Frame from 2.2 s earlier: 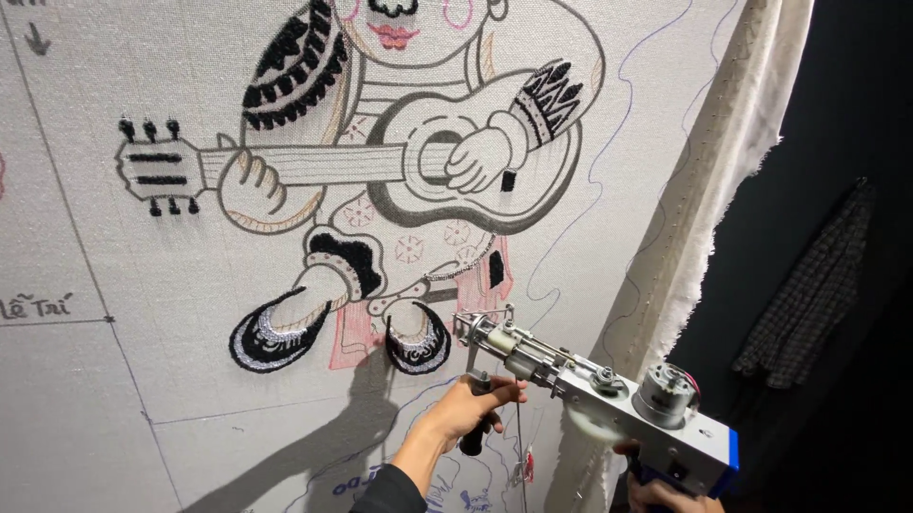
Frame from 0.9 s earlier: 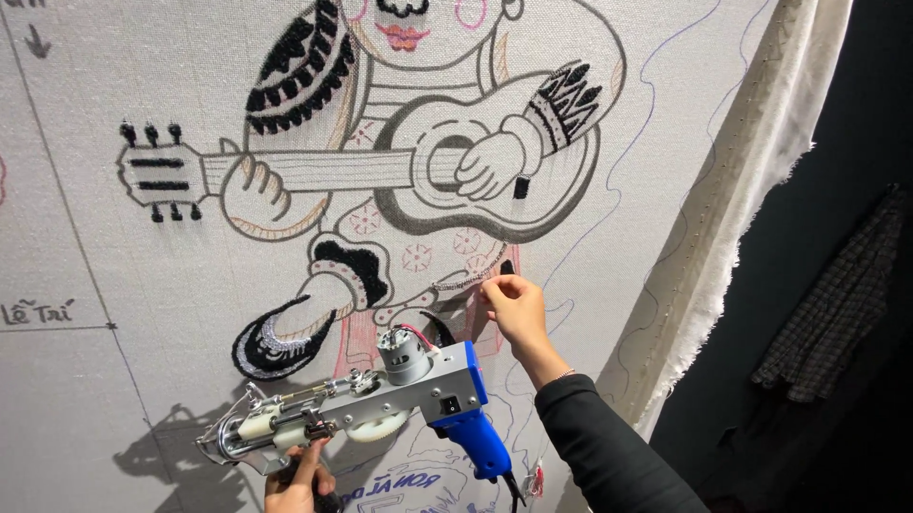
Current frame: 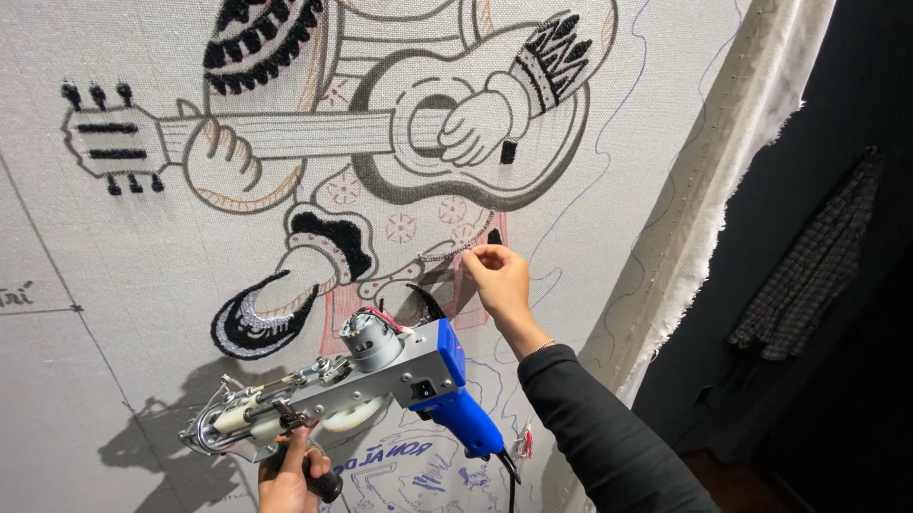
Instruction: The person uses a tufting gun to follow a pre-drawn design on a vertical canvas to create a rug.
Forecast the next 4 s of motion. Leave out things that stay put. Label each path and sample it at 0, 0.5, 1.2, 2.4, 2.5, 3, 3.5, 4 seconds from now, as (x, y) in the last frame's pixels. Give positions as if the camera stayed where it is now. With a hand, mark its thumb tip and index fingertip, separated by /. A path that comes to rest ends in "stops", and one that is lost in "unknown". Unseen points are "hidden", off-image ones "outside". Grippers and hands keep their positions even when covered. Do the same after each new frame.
silver and blue tufting gun: (354, 393) (357, 394) (364, 403) (368, 398) (367, 398) (371, 399) (422, 395) (512, 402)
left hand: (301, 428)/(300, 435) (301, 429)/(298, 437) (306, 431)/(303, 435) (311, 428)/(311, 428) (311, 428)/(311, 428) (311, 428)/(310, 429) (343, 428)/(344, 431) (424, 422)/(425, 416)
right hand: (466, 253)/(467, 255) (471, 264)/(475, 269) (457, 268)/(466, 242) (423, 300)/(428, 247) (423, 298)/(430, 247) (429, 301)/(433, 249) (514, 440)/(499, 426) (570, 452)/(557, 451)

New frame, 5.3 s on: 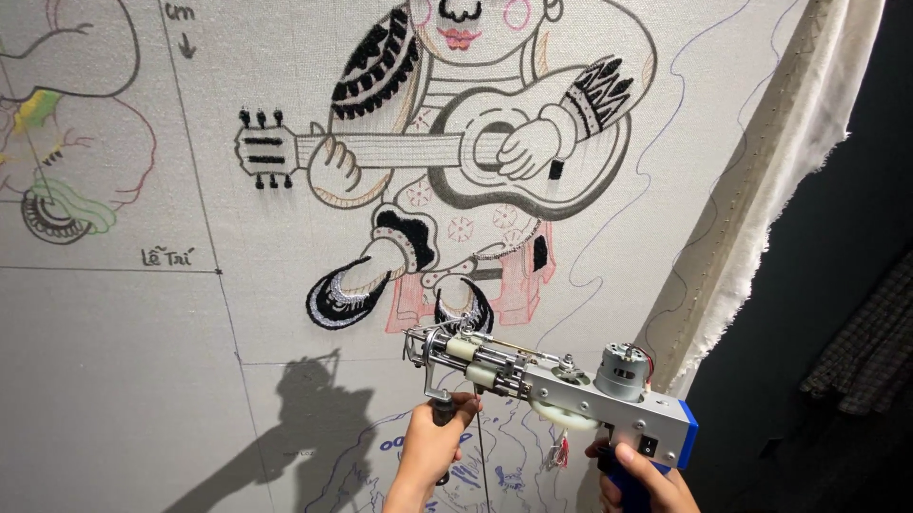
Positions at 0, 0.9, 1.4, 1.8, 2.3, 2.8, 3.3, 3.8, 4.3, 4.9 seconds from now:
silver and blue tufting gun: (571, 396) (583, 399) (581, 401) (538, 397) (489, 354) (301, 307) (301, 328) (306, 339) (383, 343) (486, 365)
gray yarn strand: (482, 456) (487, 463) (484, 468) (469, 472) (442, 454) (299, 419) (469, 277) (475, 423) (347, 447) (403, 446)
left hand: (474, 400)/(477, 404) (486, 409)/(492, 411) (486, 415)/(484, 420) (466, 401)/(473, 406) (417, 371)/(429, 373) (249, 356)/(261, 353) (258, 379)/(270, 378) (261, 391)/(273, 391) (320, 381)/(331, 381) (407, 369)/(415, 372)
right hand: (623, 444)/(599, 454) (638, 448)/(611, 451) (635, 452)/(612, 454) (631, 473)/(580, 443) unknown

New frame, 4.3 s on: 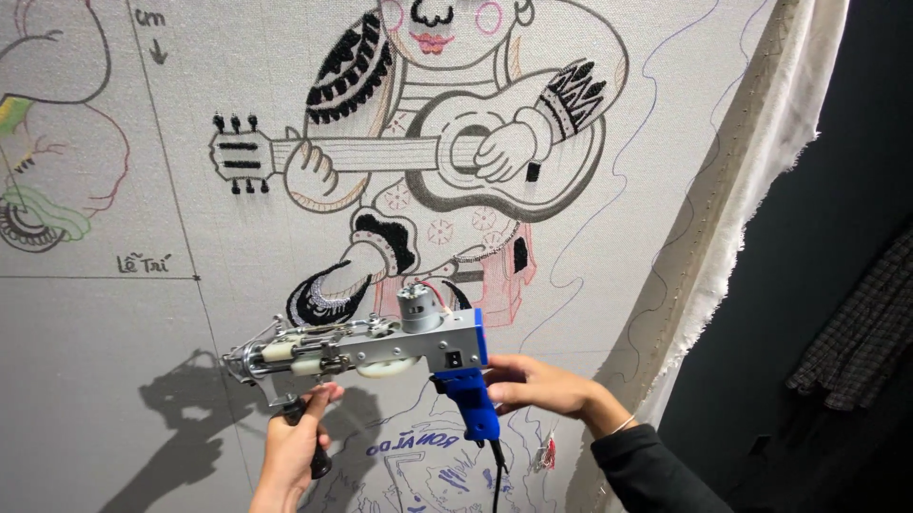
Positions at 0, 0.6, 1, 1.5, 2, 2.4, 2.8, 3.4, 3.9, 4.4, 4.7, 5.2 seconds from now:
silver and blue tufting gun: (384, 349) (488, 371) (537, 379) (549, 387) (549, 392) (545, 392) (542, 391) (544, 389) (542, 387) (525, 387) (510, 385) (505, 379)
gray yarn strand: (347, 456) (404, 455) (443, 445) (457, 441) (453, 445) (452, 447) (451, 448) (454, 449) (451, 445) (429, 440) (442, 430) (430, 423)
left hand: (320, 389)/(331, 388) (408, 376)/(416, 379) (455, 364)/(454, 372) (469, 372)/(467, 378) (471, 374)/(467, 378) (468, 375)/(463, 377) (465, 379)/(461, 383) (468, 380)/(463, 384) (464, 380)/(461, 385) (448, 366)/(444, 376) (435, 363)/(431, 371) (431, 357)/(422, 363)
right hand: (493, 391)/(471, 371) (527, 430)/(509, 426) (563, 444)/(546, 441) (572, 458)/(555, 452) (568, 463)/(548, 457) (571, 463)/(542, 457) (568, 465)/(540, 459) (573, 465)/(544, 458) (571, 463)/(543, 458) (529, 482)/(513, 457) (501, 474)/(490, 446) (491, 459)/(481, 435)

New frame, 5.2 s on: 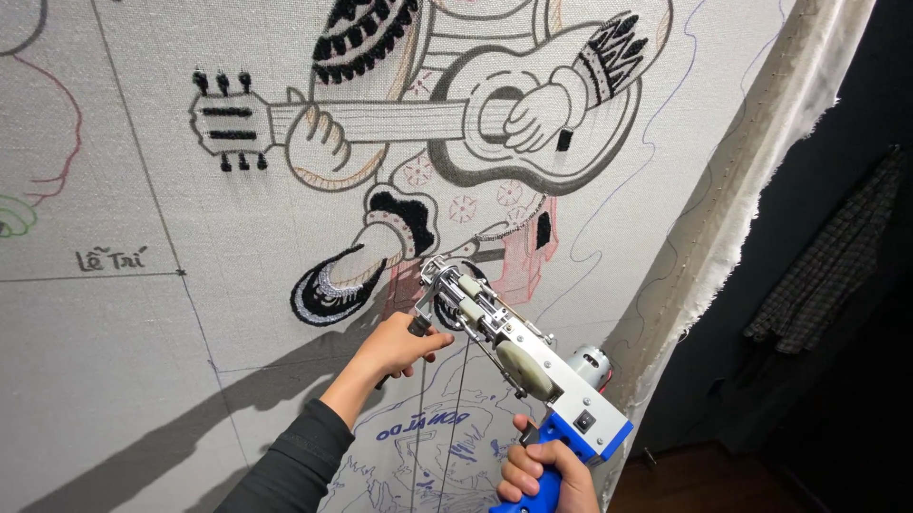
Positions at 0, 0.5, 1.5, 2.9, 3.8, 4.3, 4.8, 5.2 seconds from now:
silver and blue tufting gun: (536, 359) (533, 356) (540, 362) (523, 343) (509, 340) (511, 335) (517, 335) (520, 338)
gray yarn strand: (458, 413) (457, 412) (457, 411) (452, 401) (447, 378) (460, 380) (447, 381) (447, 381)
left hand: (450, 340)/(434, 344) (450, 336)/(432, 340) (450, 339)/(432, 347) (438, 317)/(410, 328) (411, 302)/(394, 293) (414, 296)/(399, 289) (420, 300)/(405, 288) (423, 297)/(409, 290)
right hand: (536, 446)/(516, 420) (532, 442)/(513, 416) (538, 446)/(518, 420) (508, 415)/(496, 390) (488, 400)/(481, 390) (499, 396)/(489, 384) (505, 394)/(496, 383) (509, 396)/(500, 386)

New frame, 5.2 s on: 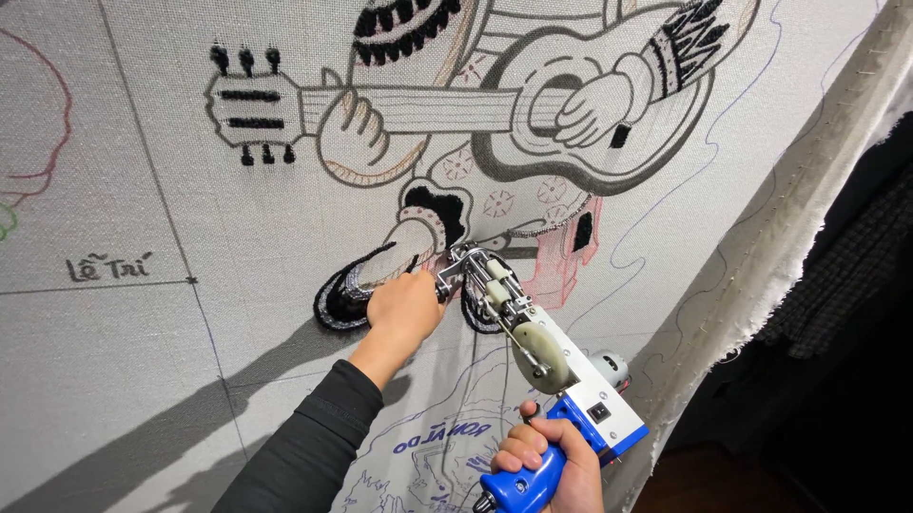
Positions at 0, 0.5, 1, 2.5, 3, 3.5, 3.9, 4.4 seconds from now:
silver and blue tufting gun: (551, 353) (555, 350) (559, 351) (567, 352) stops
gray yarn strand: (469, 399) (505, 398) (510, 395) (501, 401) (496, 398) (498, 388) stops
left hand: (441, 303)/(425, 295) (445, 305)/(431, 296) (451, 306)/(434, 300) (460, 308)/(443, 303) (461, 308)/(446, 301) (463, 306)/(448, 300) (463, 306)/(450, 301) (469, 306)/(455, 301)

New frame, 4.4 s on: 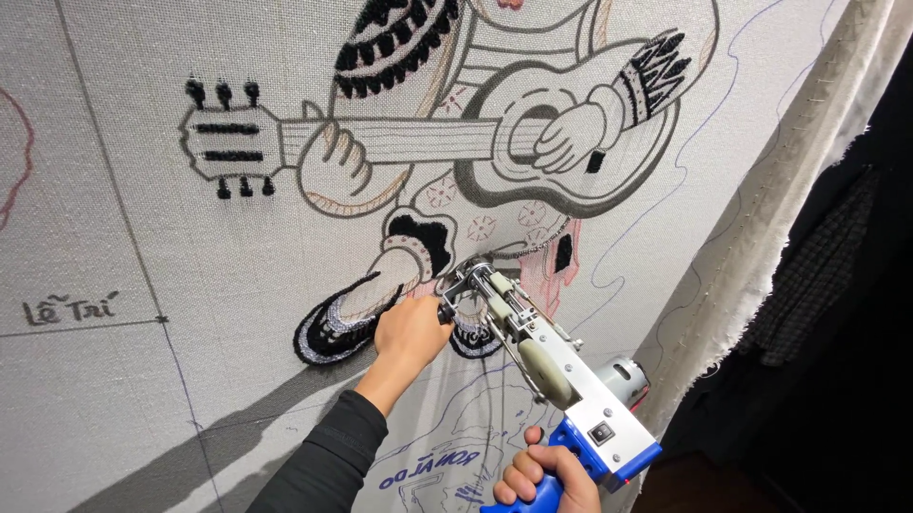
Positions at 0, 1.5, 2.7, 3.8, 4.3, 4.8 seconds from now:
silver and blue tufting gun: (553, 366) (564, 363) (569, 357) (578, 358) stops
gray yarn strand: (488, 406) (468, 407) (493, 405) (527, 407) (517, 401) (528, 401)
left hand: (450, 324)/(437, 320) (459, 318)/(443, 316) (464, 313)/(448, 307) (473, 309)/(458, 306) stops
right hand: (538, 449)/(530, 435) (548, 445)/(538, 431) (553, 436)/(545, 420) (559, 436)/(553, 424) (562, 437)/(550, 417) (564, 438)/(556, 423)

